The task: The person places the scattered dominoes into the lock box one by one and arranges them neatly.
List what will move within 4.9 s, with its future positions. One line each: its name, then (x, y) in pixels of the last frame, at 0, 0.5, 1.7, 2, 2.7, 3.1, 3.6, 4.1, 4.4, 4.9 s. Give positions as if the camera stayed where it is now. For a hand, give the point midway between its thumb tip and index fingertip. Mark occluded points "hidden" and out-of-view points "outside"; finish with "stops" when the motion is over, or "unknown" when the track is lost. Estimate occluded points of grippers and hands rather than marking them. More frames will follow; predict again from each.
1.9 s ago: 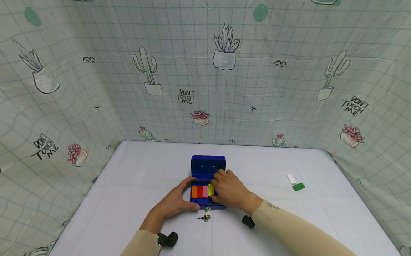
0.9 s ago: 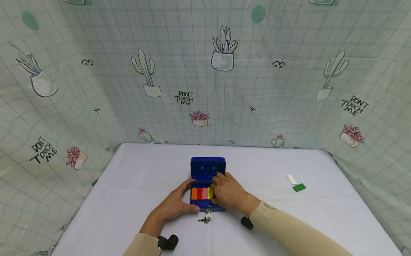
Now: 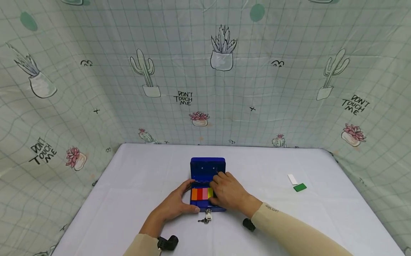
green domino: (300, 188) (300, 188) (300, 188) (300, 188) (301, 187) (303, 187) (302, 189) (301, 188) (297, 187) (283, 183)
right hand: (213, 191) (217, 187) (291, 180) (298, 186) (301, 188) (302, 187) (301, 190) (301, 188) (297, 186) (284, 182)

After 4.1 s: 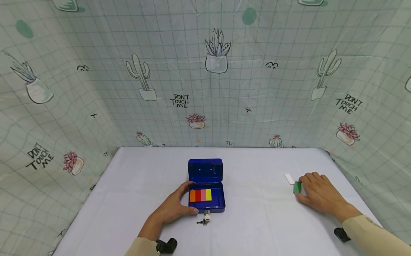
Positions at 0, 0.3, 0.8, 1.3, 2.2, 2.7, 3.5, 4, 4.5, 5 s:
green domino: (297, 188) (294, 187) (279, 183) (262, 181) (229, 186) (215, 190) (214, 192) stops
right hand: (298, 187) (294, 186) (281, 182) (265, 180) (232, 185) (218, 190) (218, 192) stops

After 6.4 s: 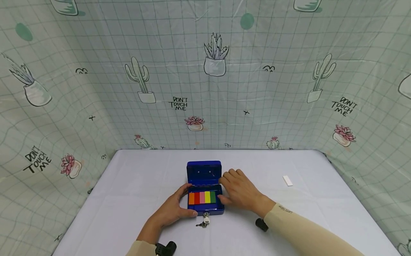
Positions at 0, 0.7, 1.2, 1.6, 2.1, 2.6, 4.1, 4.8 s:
white domino: (288, 181) (288, 181) (288, 181) (288, 181) (287, 180) (288, 184) (280, 182) (261, 181)
right hand: (221, 188) (257, 176) (281, 174) (285, 178) (288, 181) (290, 184) (282, 182) (264, 181)

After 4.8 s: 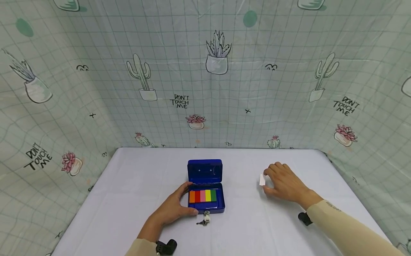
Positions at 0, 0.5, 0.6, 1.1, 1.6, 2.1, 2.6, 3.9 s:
white domino: (262, 180) (246, 183) (242, 184) (224, 189) (218, 190) (218, 190) (218, 193) hidden
right hand: (265, 180) (249, 182) (246, 182) (227, 187) (222, 190) stops

